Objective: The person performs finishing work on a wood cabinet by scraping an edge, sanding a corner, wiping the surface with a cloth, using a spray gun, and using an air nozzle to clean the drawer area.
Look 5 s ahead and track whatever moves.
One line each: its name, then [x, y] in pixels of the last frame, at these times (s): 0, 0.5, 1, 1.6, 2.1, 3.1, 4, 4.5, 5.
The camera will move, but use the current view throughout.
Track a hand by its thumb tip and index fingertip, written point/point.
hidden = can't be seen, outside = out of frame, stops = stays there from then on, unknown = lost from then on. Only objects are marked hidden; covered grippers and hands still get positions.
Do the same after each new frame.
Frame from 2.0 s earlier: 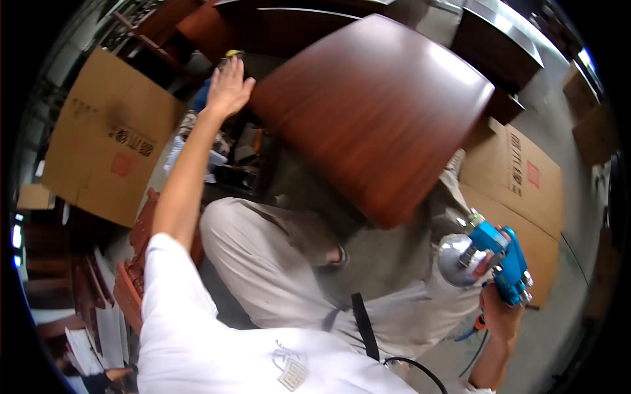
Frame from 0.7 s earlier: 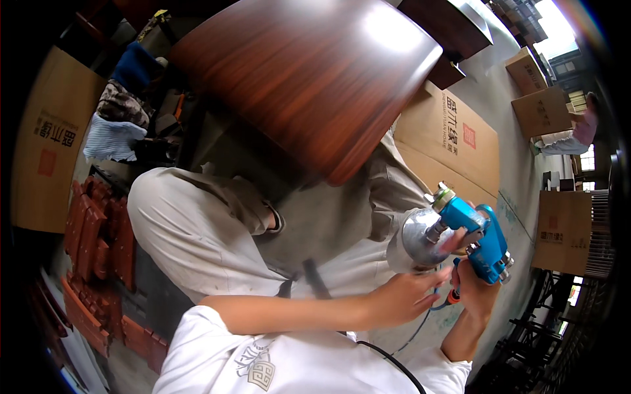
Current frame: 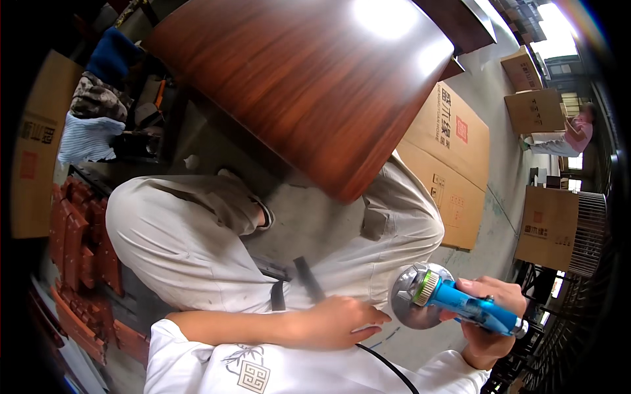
blue spray gun with metal cup: [454, 300] [481, 241] [496, 207] [447, 295] [479, 264] [511, 273] [490, 212] [486, 238] [479, 240]
blue air hose with orange coupler: [447, 306] [467, 285] [462, 264] [391, 360] [428, 331] [430, 320] [441, 298] [447, 312] [425, 339]
left hand: [374, 330]/[385, 320] [369, 324]/[382, 313] [374, 322]/[386, 312] [428, 330]/[436, 316] [421, 323]/[444, 310] [327, 193]/[344, 176] [331, 198]/[355, 183] [348, 207]/[367, 208] [453, 301]/[464, 288]
right hand: [461, 313]/[459, 278] [486, 265]/[497, 227] [494, 238]/[503, 200] [447, 316]/[456, 280] [479, 285]/[493, 266] [512, 292]/[521, 275] [502, 230]/[508, 215] [487, 253]/[497, 242] [477, 267]/[502, 205]

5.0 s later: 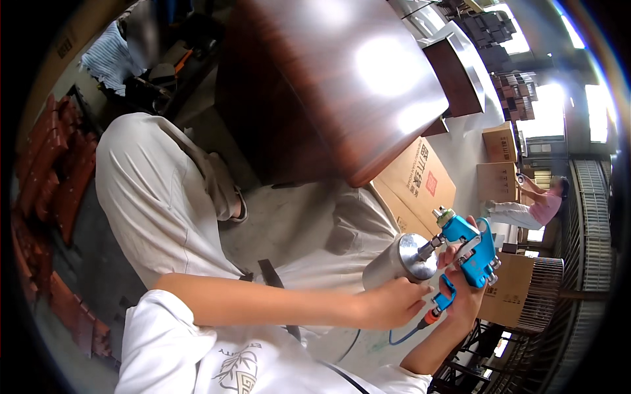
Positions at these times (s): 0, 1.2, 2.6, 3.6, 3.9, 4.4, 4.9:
blue spray gun with metal cup: [450, 248] [460, 243] [474, 214] [422, 298] [462, 234] [462, 247] [467, 256]
blue air hose with orange coupler: [396, 340] [392, 339] [453, 243] [446, 256] [438, 284] [408, 326] [400, 339]
left hand: [423, 304]/[431, 295] [445, 303]/[447, 298] [319, 301]/[333, 293] [319, 324]/[332, 319] [362, 329]/[380, 322] [436, 300]/[438, 295] [442, 311]/[448, 308]
right hand: [448, 268]/[470, 223] [466, 269]/[473, 249] [474, 238]/[486, 196] [422, 315]/[419, 285] [463, 256]/[469, 246] [463, 266]/[470, 254] [466, 280]/[474, 259]

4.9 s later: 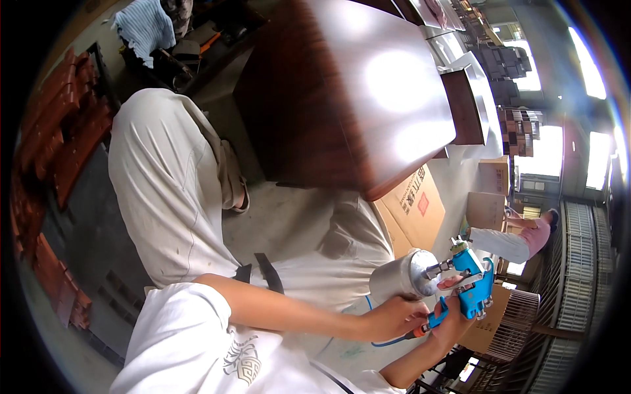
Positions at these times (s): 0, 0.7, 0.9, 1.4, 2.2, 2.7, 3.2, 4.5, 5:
blue spray gun with metal cup: [452, 276] [441, 291] [467, 266] [451, 281] [479, 228] [457, 259] [471, 272] [347, 318] [349, 318]
blue air hose with orange coupler: [383, 343] [395, 331] [388, 314] [440, 289] [418, 287] [446, 277] [493, 239] [338, 316] [342, 319]
left hand: [423, 322]/[428, 320] [359, 372]/[373, 367] [349, 369]/[362, 364] [338, 360]/[350, 356] [339, 352]/[354, 347] [333, 351]/[348, 347] [318, 341]/[325, 337] [443, 127]/[453, 114] [439, 128]/[451, 120]
right hand: [448, 297]/[457, 279] [452, 300]/[462, 288] [467, 283]/[472, 276] [444, 312]/[468, 291] [480, 253]/[487, 252] [453, 288]/[461, 278] [421, 330]/[425, 306] [341, 332]/[340, 326] unknown

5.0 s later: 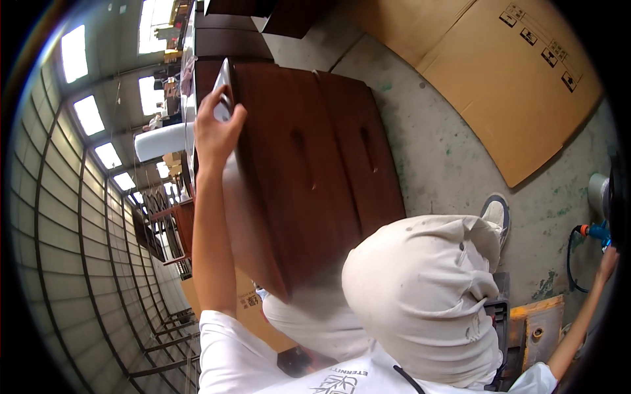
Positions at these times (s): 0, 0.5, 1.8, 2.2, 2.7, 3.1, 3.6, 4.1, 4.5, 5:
dark blue cloth: [255, 249] [255, 249] [255, 249] [201, 259] [257, 178] [278, 257] [255, 144] [218, 81] [215, 84] [251, 107]
blue air hose with orange coupler: [496, 337] [427, 377] stops
left hand: [238, 107]/[222, 88] [248, 123]/[230, 98] [247, 256]/[243, 258] [203, 257]/[205, 254] [219, 245]/[219, 233] [240, 233]/[233, 223] [235, 235]/[231, 225] [238, 228]/[232, 219] [236, 228]/[231, 219] [238, 235]/[232, 226]

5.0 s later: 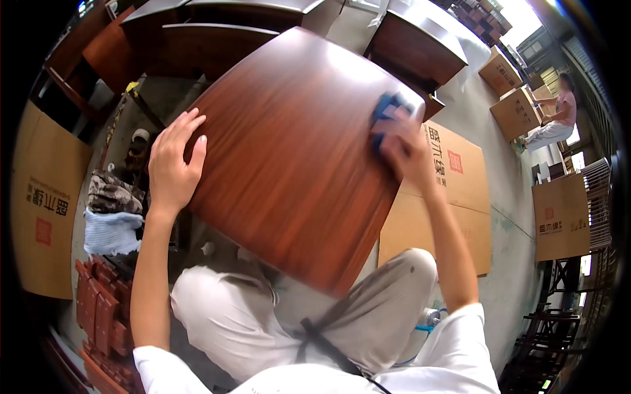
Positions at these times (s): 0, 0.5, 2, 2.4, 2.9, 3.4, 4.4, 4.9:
dark blue cloth: [390, 120] [277, 250] [335, 194] [272, 312] [65, 141] [97, 154] hidden hidden
left hand: [200, 137]/[200, 117] [163, 138]/[160, 121] [162, 187]/[175, 155] [253, 358]/[253, 241] [68, 122]/[57, 129] [111, 151]/[108, 148] [190, 148]/[206, 103] [318, 259]/[342, 237]
right hand: [381, 145]/[380, 134] [312, 253]/[283, 239] [350, 221]/[347, 208] [292, 316]/[279, 308] [455, 170]/[431, 155] [448, 208]/[436, 205] [356, 186]/[343, 187] [504, 272]/[501, 263]

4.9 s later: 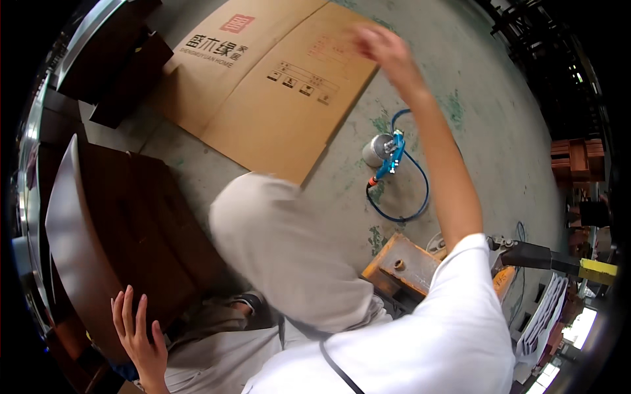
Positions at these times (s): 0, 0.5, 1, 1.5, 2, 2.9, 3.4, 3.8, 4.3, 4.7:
blue spray gun with metal cup: [388, 153] [397, 152] [440, 117] [99, 323] hidden [107, 347] [110, 337] [105, 334] stops
blue air hose with orange coupler: [410, 217] [412, 222] [388, 261] [323, 333] hidden hidden hidden hidden hidden hidden
left hand: [151, 323]/[141, 297] [385, 246]/[377, 198] [416, 178]/[407, 163] [338, 286]/[155, 238] unknown
right hand: [362, 32]/[349, 29] [400, 139]/[396, 144] [496, 90]/[453, 83] unknown

